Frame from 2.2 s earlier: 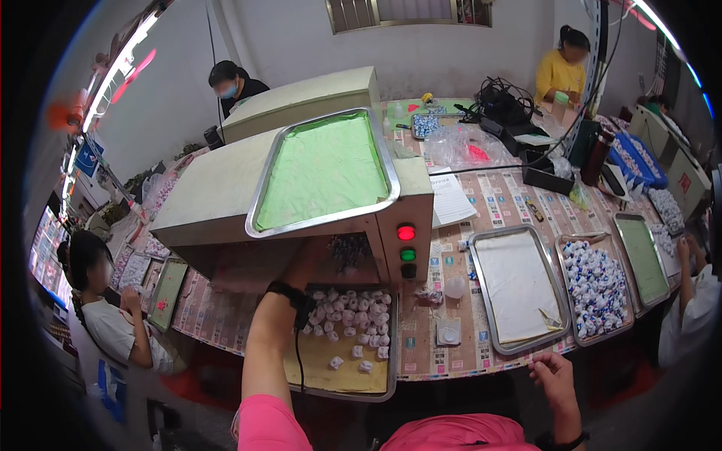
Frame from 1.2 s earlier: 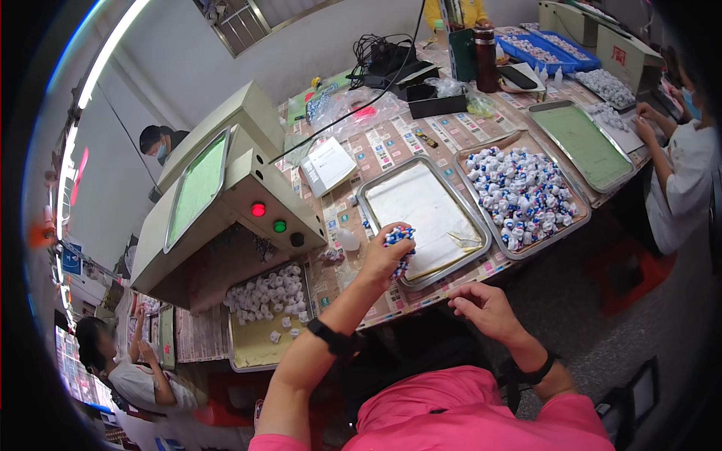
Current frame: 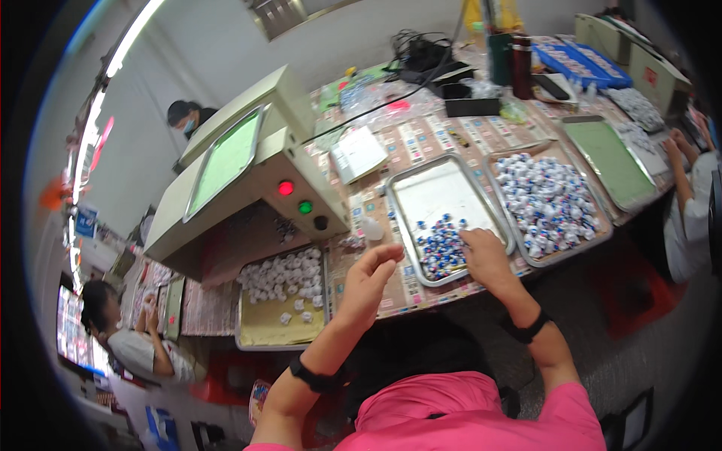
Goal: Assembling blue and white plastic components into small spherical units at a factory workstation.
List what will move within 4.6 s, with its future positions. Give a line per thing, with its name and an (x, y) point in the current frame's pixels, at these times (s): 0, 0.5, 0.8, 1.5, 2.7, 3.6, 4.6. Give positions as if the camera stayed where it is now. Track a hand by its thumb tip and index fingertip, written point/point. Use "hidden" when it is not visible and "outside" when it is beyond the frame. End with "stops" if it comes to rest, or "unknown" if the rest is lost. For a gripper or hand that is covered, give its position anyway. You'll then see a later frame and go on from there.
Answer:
pile of white plastic parts: (283, 278) (283, 278) (275, 275) (293, 287) (300, 291) (291, 293) (291, 293)
white plastic shell: hidden hidden hidden hidden hidden (281, 310) (354, 321)
left hand: (391, 263)/(396, 248) (294, 317)/(290, 304) (323, 278)/(313, 250) (280, 253)/(280, 242) (270, 294)/(265, 276) (280, 310)/(285, 305) (347, 322)/(351, 316)
right hand: (468, 248)/(465, 236) (454, 275)/(449, 264) (423, 312)/(419, 302) (397, 313)/(394, 305) (409, 308)/(406, 302) (444, 273)/(442, 261) (395, 284)/(390, 274)

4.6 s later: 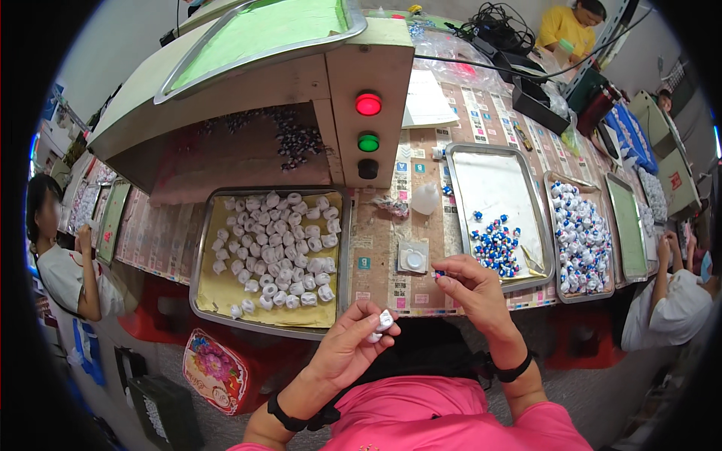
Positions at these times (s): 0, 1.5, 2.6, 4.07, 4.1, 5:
white plastic shell: (385, 320) (386, 318) (400, 314) (572, 257) (578, 255) hidden
small blue plastic part: (439, 274) (416, 261) (410, 316) (575, 255) (581, 253) hidden
white plastic shell: (375, 336) (368, 324) (378, 321) (381, 332) stops
left hand: (376, 320)/(380, 311) (376, 321)/(388, 306) (395, 321)/(399, 304) (383, 327)/(394, 317) (380, 328)/(391, 317) (376, 338)/(385, 321)
right hand: (441, 282)/(436, 267) (429, 262)/(423, 257) (423, 320)/(418, 307) (568, 265)/(572, 259) (582, 259)/(586, 254) (512, 245)/(514, 236)

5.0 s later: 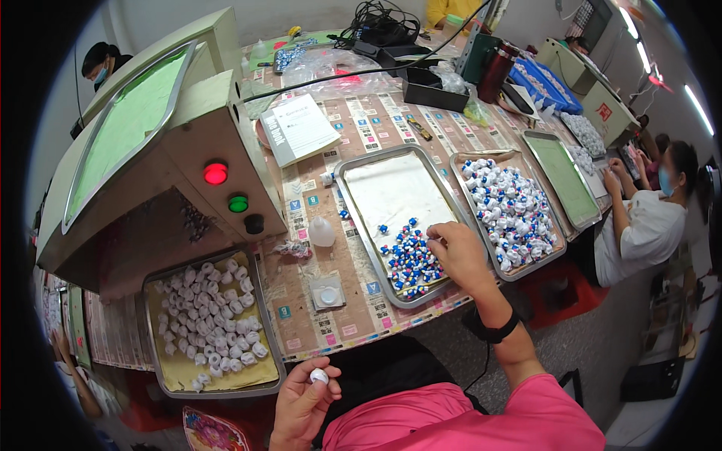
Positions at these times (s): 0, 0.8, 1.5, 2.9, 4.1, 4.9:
white plastic shell: (319, 377) (323, 362) (323, 366) (331, 352) (402, 286) hidden
small blue plastic part: hidden (364, 320) (345, 298) (337, 349) (410, 287) hidden
left hand: (317, 381)/(323, 362) (316, 365)/(317, 349) (316, 372)/(318, 354) (326, 359)/(328, 341) (338, 375)/(328, 340) (253, 372)/(240, 358)
right hand: (433, 244)/(432, 235) (371, 324)/(364, 310) (355, 301)/(346, 292) (349, 351)/(341, 342) (419, 288)/(416, 280) (427, 260)/(422, 249)

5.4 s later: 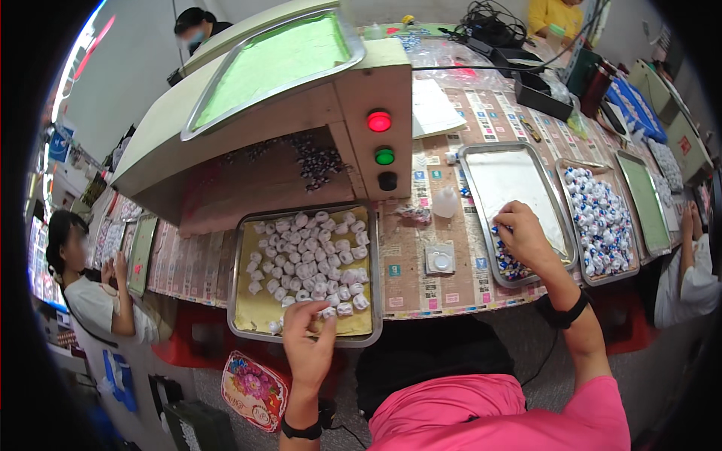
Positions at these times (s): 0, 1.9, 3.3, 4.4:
white plastic shell: (328, 312) (427, 318) (438, 334) hidden
small blue plastic part: (495, 229) (440, 311) (452, 333) hidden
left hand: (331, 321)/(327, 308) (421, 324)/(426, 305) (443, 348)/(443, 319) (422, 333)/(418, 307)
right hand: (502, 229)/(496, 223) (451, 315)/(446, 302) (461, 340)/(457, 324) (596, 237)/(613, 216)

